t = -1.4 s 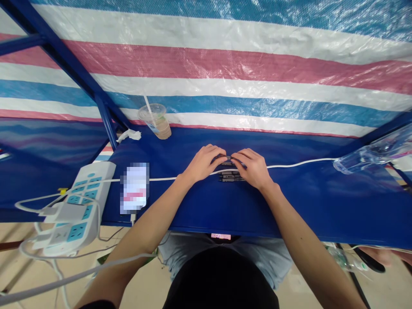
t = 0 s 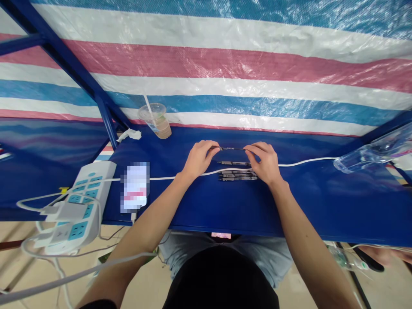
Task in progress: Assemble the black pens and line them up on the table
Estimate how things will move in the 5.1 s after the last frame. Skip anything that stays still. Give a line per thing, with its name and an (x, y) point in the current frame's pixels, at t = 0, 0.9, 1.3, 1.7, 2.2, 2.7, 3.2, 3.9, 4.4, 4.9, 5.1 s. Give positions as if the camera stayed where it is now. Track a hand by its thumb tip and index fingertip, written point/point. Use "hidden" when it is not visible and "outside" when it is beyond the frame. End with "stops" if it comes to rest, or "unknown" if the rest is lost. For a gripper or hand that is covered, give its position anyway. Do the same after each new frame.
black pen: (232, 149) (231, 148) (231, 148) (231, 153) (229, 158) (230, 157) (232, 158) (232, 157) (233, 153) (237, 148) (238, 149)
left hand: (218, 148)/(219, 149) (218, 147)/(219, 148) (218, 148)/(220, 149) (224, 153)/(224, 154) (229, 161)/(230, 157) (227, 157)/(224, 157) (226, 154)/(221, 163) (228, 156)/(224, 162) (225, 152)/(223, 153) (223, 150)/(222, 149) (223, 150)/(222, 149)
right hand: (248, 151)/(242, 150) (248, 151)/(242, 150) (247, 152)/(241, 151) (238, 155)/(235, 152) (233, 158)/(230, 159) (236, 157)/(235, 159) (239, 157)/(238, 159) (237, 158)/(237, 160) (235, 155)/(240, 154) (271, 133)/(243, 148) (274, 132)/(249, 150)

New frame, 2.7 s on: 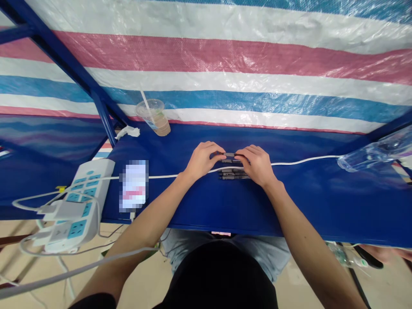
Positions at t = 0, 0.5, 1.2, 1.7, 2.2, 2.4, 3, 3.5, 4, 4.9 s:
black pen: (230, 155) (232, 156) (232, 156) (233, 151) (237, 147) (237, 147) (235, 148) (234, 157) stops
left hand: (227, 155)/(224, 155) (226, 152)/(221, 161) (228, 154)/(224, 160) (225, 150)/(223, 151) (223, 148)/(222, 147) (223, 148)/(222, 147) (222, 149)/(221, 148) (223, 157)/(223, 155) (224, 161)/(223, 158) (236, 185)/(230, 182)
right hand: (236, 155)/(235, 157) (239, 155)/(238, 157) (237, 156)/(237, 158) (236, 154)/(240, 152) (274, 131)/(244, 146) (276, 130)/(250, 148) (254, 140)/(245, 145) (242, 154)/(241, 156) (238, 159)/(238, 159) (242, 150)/(241, 153)

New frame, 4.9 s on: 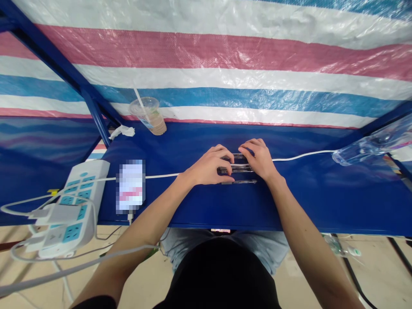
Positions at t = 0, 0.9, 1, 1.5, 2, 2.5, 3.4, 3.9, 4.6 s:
black pen: (237, 182) (239, 155) (236, 156) (233, 154) (230, 153) stops
left hand: (235, 182)/(228, 179) (230, 157)/(228, 156) (230, 159)/(228, 157) (226, 156)/(229, 153) (228, 156)/(228, 151) (225, 150)/(224, 152) stops
right hand: (240, 148)/(238, 151) (250, 141)/(240, 158) (253, 141)/(240, 158) (237, 155)/(235, 156) (231, 157)/(231, 156) (236, 153)/(233, 154) (236, 152)/(232, 151) (236, 152)/(233, 153) (235, 153)/(232, 155)

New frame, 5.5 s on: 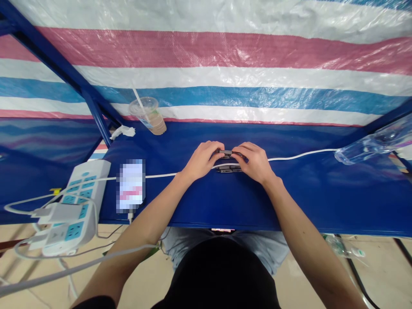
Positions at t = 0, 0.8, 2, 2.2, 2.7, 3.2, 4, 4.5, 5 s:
right hand: (234, 153)/(231, 155) (233, 153)/(230, 155) (232, 155)/(228, 156) (232, 155)/(227, 156) (239, 149)/(233, 151) (242, 148)/(235, 148) (232, 154)/(230, 155) stops

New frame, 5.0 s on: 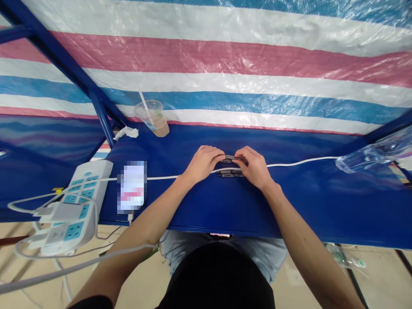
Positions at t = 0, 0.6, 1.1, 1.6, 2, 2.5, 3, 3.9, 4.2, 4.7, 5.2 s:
black pen: (230, 157) (231, 157) (230, 158) (231, 157) (229, 159) (239, 151) (240, 155) (233, 154) stops
right hand: (235, 159)/(234, 160) (234, 159)/(234, 160) (233, 158)/(233, 159) (234, 158)/(236, 159) (232, 158)/(236, 161) (274, 132)/(244, 147) (263, 138)/(252, 155) (246, 152)/(245, 154) (246, 151)/(243, 153) (237, 162)/(240, 155) (237, 161)/(240, 153)

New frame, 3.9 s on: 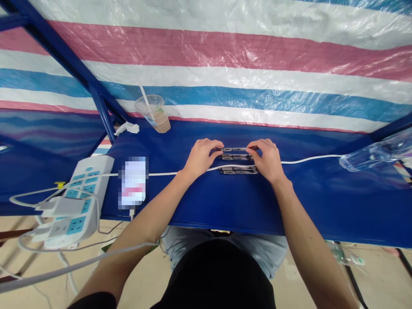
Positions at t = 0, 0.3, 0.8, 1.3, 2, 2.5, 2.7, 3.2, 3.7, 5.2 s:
black pen: (238, 173) (238, 173) (238, 173) (238, 173) (238, 171) (238, 172) (239, 174) (232, 156) (231, 153) (226, 151)
left hand: (221, 152)/(223, 149) (221, 150)/(224, 150) (224, 158)/(224, 151) (223, 157)/(225, 149) (233, 177)/(231, 174) (231, 179)/(227, 177) (233, 175)/(230, 175) (230, 158)/(226, 155) (226, 154)/(224, 153) (220, 150)/(220, 151)
right hand: (248, 148)/(246, 151) (247, 148)/(245, 150) (238, 158)/(241, 151) (238, 158)/(241, 150) (240, 157)/(241, 151) (248, 146)/(247, 141) (253, 140)/(250, 142) (234, 158)/(233, 156) (237, 154)/(233, 156) (232, 153)/(230, 153)

